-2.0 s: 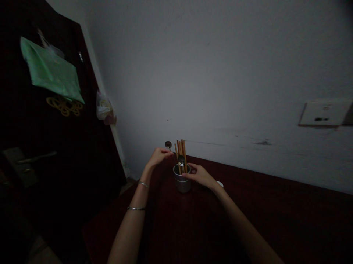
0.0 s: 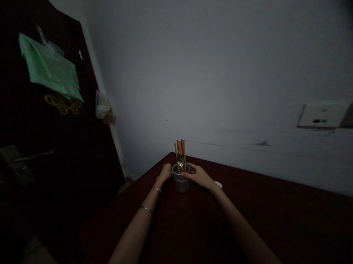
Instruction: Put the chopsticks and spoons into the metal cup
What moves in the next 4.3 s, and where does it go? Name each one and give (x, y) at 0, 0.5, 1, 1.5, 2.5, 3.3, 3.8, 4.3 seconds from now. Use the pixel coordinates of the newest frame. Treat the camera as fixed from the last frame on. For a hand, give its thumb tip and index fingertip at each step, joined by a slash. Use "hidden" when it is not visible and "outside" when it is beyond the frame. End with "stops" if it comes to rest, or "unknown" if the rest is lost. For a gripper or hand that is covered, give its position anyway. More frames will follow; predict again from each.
short metal spoon: (181, 164) (181, 164) (181, 164) (181, 164) (214, 160) (207, 165) (203, 166) (204, 167)
left hand: (175, 172)/(173, 174) (175, 162)/(178, 162) (177, 168)/(180, 167) (176, 168)/(180, 167) unknown
right hand: (182, 174)/(183, 164) (183, 175)/(184, 163) (190, 155)/(188, 154) (181, 157)/(179, 156) (225, 158)/(225, 158) (212, 169)/(215, 169) (206, 171)/(211, 174) (197, 161)/(196, 160)

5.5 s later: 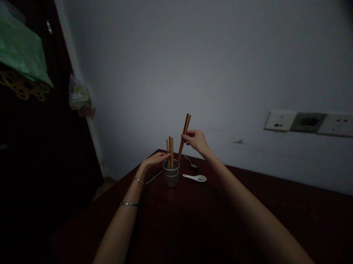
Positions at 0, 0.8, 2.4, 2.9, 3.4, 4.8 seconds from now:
wooden chopstick: (184, 139) (203, 165) (169, 212) (173, 211) (180, 214) (180, 214)
darker wooden chopstick: (183, 137) (204, 165) (145, 182) (146, 181) stops
left hand: (171, 155)/(171, 160) (189, 149)/(187, 151) (150, 176)/(148, 177) unknown
right hand: (182, 135)/(182, 137) (199, 155)/(199, 158) (167, 215)/(166, 212) (167, 212)/(167, 209) (171, 201)/(171, 202) (181, 154)/(180, 151)

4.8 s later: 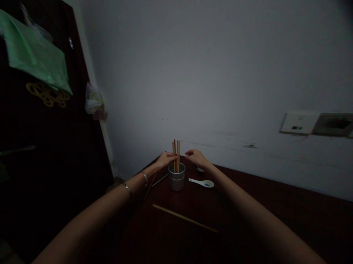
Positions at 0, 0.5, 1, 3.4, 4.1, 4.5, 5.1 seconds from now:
wooden chopstick: (174, 156) (166, 145) (177, 135) (142, 196) (145, 197) stops
darker wooden chopstick: (175, 155) (167, 143) (179, 133) (217, 186) (220, 188) stops
left hand: (178, 158)/(177, 161) (168, 139)/(169, 141) (180, 125)/(181, 129) (155, 182)/(153, 179) unknown
right hand: (186, 157)/(186, 154) (203, 146)/(200, 145) (199, 137)/(196, 138) (219, 188)/(221, 189) (228, 184)/(228, 188) (221, 174)/(221, 177) (188, 148)/(187, 146)

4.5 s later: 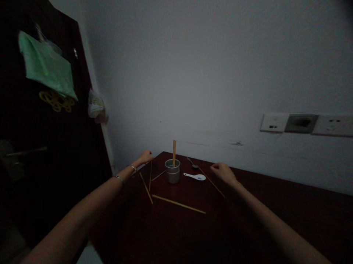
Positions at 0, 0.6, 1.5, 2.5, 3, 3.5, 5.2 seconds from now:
metal cup: (173, 171) (173, 171) (173, 171) (173, 171) (173, 171) (173, 171) (183, 154)
wooden chopstick: (174, 153) (174, 153) (172, 150) (163, 158) (170, 161) stops
wooden chopstick: (175, 153) (175, 153) (178, 151) (200, 196) (198, 196) (195, 195) (199, 197)
left hand: (154, 159)/(152, 158) (177, 156)/(176, 154) (174, 150)/(173, 151) (170, 163)/(169, 164) (172, 162)/(173, 164) (175, 153)/(174, 156) (187, 154)/(183, 145)
right hand: (211, 168)/(211, 171) (183, 146)/(182, 145) (179, 143)/(179, 143) (192, 193)/(189, 192) (185, 188)/(185, 190) (185, 188)/(184, 189) (237, 185)/(233, 188)

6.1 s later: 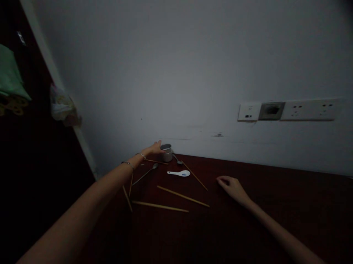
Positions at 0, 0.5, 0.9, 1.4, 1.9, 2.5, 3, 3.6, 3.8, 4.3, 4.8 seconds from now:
white ceramic spoon: (180, 173) (180, 173) (175, 172) (168, 172) (157, 179) (155, 183) (156, 185) (157, 185) (157, 187) (154, 193) (156, 194)
wooden chopstick: (161, 206) (161, 206) (161, 206) (161, 206) (161, 206) (164, 214) (159, 219) (160, 221) (160, 220) (160, 221) (154, 226)
darker wooden chopstick: (195, 175) (195, 175) (194, 178) (188, 182) (180, 187) (174, 184) (173, 180) (173, 178) (176, 176) stops
wooden chopstick: (183, 196) (183, 196) (183, 196) (183, 196) (183, 201) (175, 205) (167, 206) (172, 199) (172, 195) (169, 195) (167, 188)
left hand: (164, 153)/(162, 143) (168, 173)/(170, 169) unknown
right hand: (219, 181)/(216, 180) (200, 182)/(201, 180) (198, 184)/(197, 183) (191, 190)/(191, 188) (189, 198)/(186, 196) (175, 194)/(174, 190) (169, 192)/(170, 181) (172, 192)/(172, 181) (174, 188)/(173, 182) (169, 197)/(167, 189) (170, 187)/(168, 181)

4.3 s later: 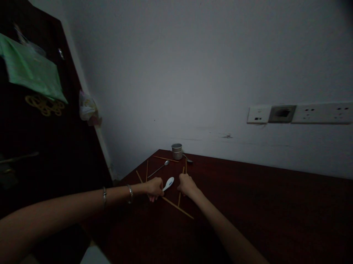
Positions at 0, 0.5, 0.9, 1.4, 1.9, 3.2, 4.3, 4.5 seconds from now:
left hand: (162, 196)/(158, 198) (159, 195)/(159, 192) (158, 191)/(160, 190) (156, 191)/(160, 187) unknown
right hand: (181, 189)/(179, 182) (181, 180)/(180, 175) (181, 182)/(178, 177) (186, 176)/(180, 173) (232, 179)/(228, 174) (290, 216)/(288, 208) stops

